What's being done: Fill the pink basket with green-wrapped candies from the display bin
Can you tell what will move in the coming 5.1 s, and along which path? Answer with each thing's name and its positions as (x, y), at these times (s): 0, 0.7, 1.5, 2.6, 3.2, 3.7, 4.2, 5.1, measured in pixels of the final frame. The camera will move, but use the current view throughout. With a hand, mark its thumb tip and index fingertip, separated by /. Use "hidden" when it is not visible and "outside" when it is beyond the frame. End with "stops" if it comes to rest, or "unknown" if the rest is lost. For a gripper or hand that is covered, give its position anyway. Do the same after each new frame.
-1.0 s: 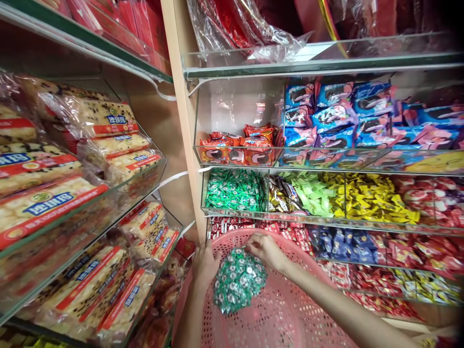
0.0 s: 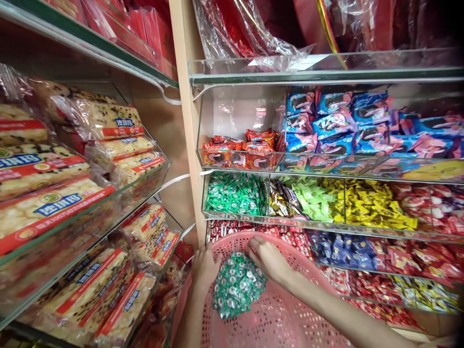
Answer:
pink perforated plastic basket: (267, 296) (269, 294) (264, 306) (268, 316) (267, 312) (267, 312) (269, 304) (271, 307)
right hand: (251, 247)/(250, 252) (243, 207)/(244, 203) (244, 251)/(240, 256) (269, 268)/(268, 269) (269, 271)/(270, 271) (265, 273)/(266, 273) (249, 232)/(250, 236) (252, 194)/(252, 199)

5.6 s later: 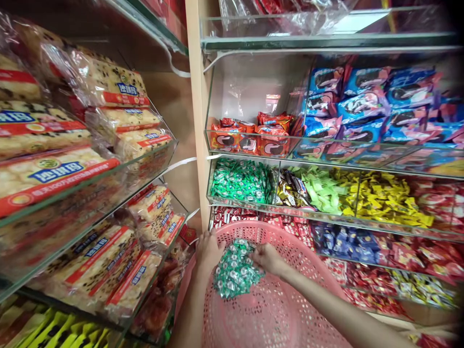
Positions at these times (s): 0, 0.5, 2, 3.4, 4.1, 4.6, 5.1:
pink perforated plastic basket: (264, 288) (264, 291) (269, 289) (261, 283) (260, 278) (265, 278) (268, 286)

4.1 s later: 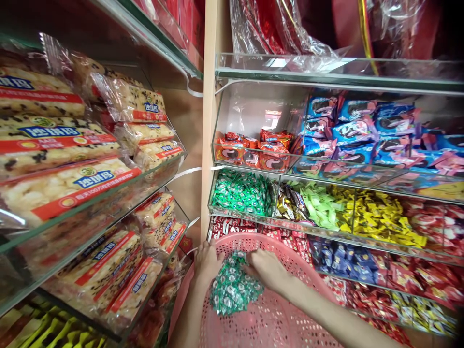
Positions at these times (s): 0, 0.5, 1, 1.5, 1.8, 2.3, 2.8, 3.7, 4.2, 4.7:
pink perforated plastic basket: (258, 294) (263, 294) (267, 303) (265, 305) (264, 312) (268, 319) (269, 323) (344, 336) (376, 327) (360, 327)
pile of green-and-white wrapped candies: (234, 284) (238, 283) (239, 283) (237, 284) (233, 285) (237, 287) (240, 287) (307, 300) (334, 310) (324, 305)
left hand: (221, 252)/(214, 240) (221, 252)/(214, 241) (221, 252)/(214, 240) (220, 252)/(214, 241) (222, 253)/(214, 242) (227, 255)/(220, 243) (233, 254)/(225, 241) (294, 261)/(282, 244) (312, 269)/(294, 251) (307, 268)/(292, 251)
right hand: (247, 265)/(250, 266) (257, 207)/(255, 203) (256, 208)/(254, 203) (254, 207)/(250, 204) (248, 287)/(242, 285) (242, 294)/(247, 291) (245, 290)/(252, 288) (323, 312)/(316, 314) (364, 312)/(373, 337) (347, 323)/(355, 346)

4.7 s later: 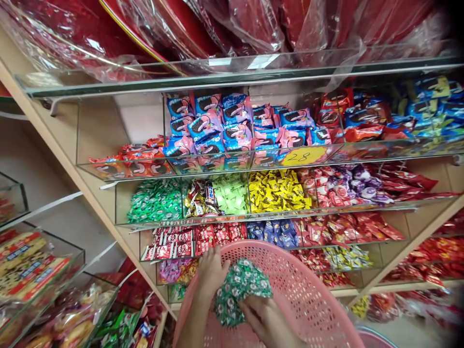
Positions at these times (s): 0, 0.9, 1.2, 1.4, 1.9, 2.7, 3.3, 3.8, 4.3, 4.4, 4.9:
pink perforated plastic basket: (267, 300) (260, 286) (259, 289) (258, 294) (262, 303) (262, 313) (261, 321) (267, 321) (264, 305) (262, 305) (262, 297)
pile of green-and-white wrapped candies: (240, 291) (236, 289) (236, 288) (236, 288) (236, 287) (234, 290) (232, 291) (239, 289) (230, 298) (237, 292) (236, 290)
light green wrapped candy: hidden hidden hidden hidden hidden (218, 270) (242, 295) (210, 343) (209, 338) (208, 340) (208, 335)
right hand: (242, 304)/(250, 323) (238, 206)/(231, 189) (239, 210)/(232, 189) (239, 209)/(233, 189) (237, 207)/(234, 191) (225, 263)/(227, 248) (242, 289)/(241, 285) (215, 337)/(210, 334) (220, 268)/(214, 269) (226, 239)/(222, 238) (227, 209)/(231, 204)

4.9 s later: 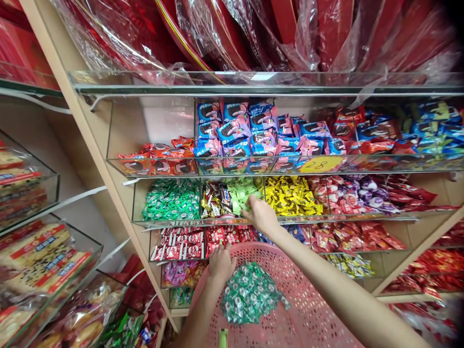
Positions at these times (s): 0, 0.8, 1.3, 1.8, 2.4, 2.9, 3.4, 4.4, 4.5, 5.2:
pink perforated plastic basket: (277, 300) (277, 313) (281, 319) (274, 306) (275, 298) (278, 307) (283, 317) (276, 303) (273, 303) (277, 300)
pile of green-and-white wrapped candies: (250, 293) (250, 293) (252, 289) (240, 304) (249, 293) (250, 291) (252, 290) (252, 285) (243, 301) (250, 293)
light green wrapped candy: hidden (250, 229) (240, 281) (230, 332) (230, 332) (230, 329) (229, 330) stops
light green wrapped candy: hidden hidden hidden hidden hidden (239, 213) (230, 330) (223, 323) stops
right hand: (244, 211)/(248, 206) (250, 232)/(251, 225) (233, 328)/(233, 320) (231, 278)/(232, 280) (235, 208)/(239, 203) (242, 222)/(246, 219) (242, 340)/(236, 329) (226, 290)/(231, 299) (232, 262)/(236, 270) (244, 212)/(249, 202)

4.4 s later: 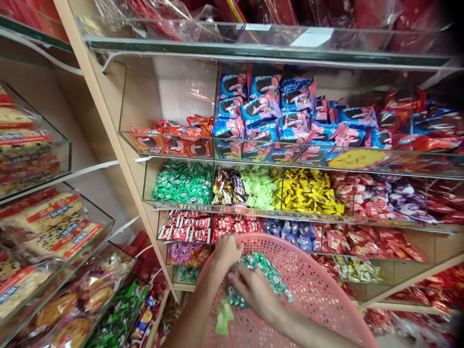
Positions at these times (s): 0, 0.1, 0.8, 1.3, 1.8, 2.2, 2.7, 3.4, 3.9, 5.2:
pink perforated plastic basket: (280, 295) (277, 294) (281, 292) (281, 292) (280, 292) (281, 293) (284, 311) (279, 299) (280, 293) (284, 305)
pile of green-and-white wrapped candies: (257, 275) (246, 288) (254, 281) (254, 281) (254, 281) (254, 281) (254, 277) (251, 274) (252, 281) (254, 278)
light green wrapped candy: hidden hidden hidden hidden (265, 189) (279, 201) (246, 311) (228, 309) (228, 310) hidden
light green wrapped candy: hidden hidden hidden hidden hidden hidden hidden hidden (250, 201) (229, 307)
right hand: (232, 276)/(236, 285) (241, 250)/(244, 259) (257, 202)/(263, 192) (261, 203)/(263, 189) (267, 198)/(265, 184) (274, 192)/(272, 187) (251, 311)/(250, 305) (245, 304)/(241, 298) (253, 205)/(253, 204) (238, 315)/(239, 318)

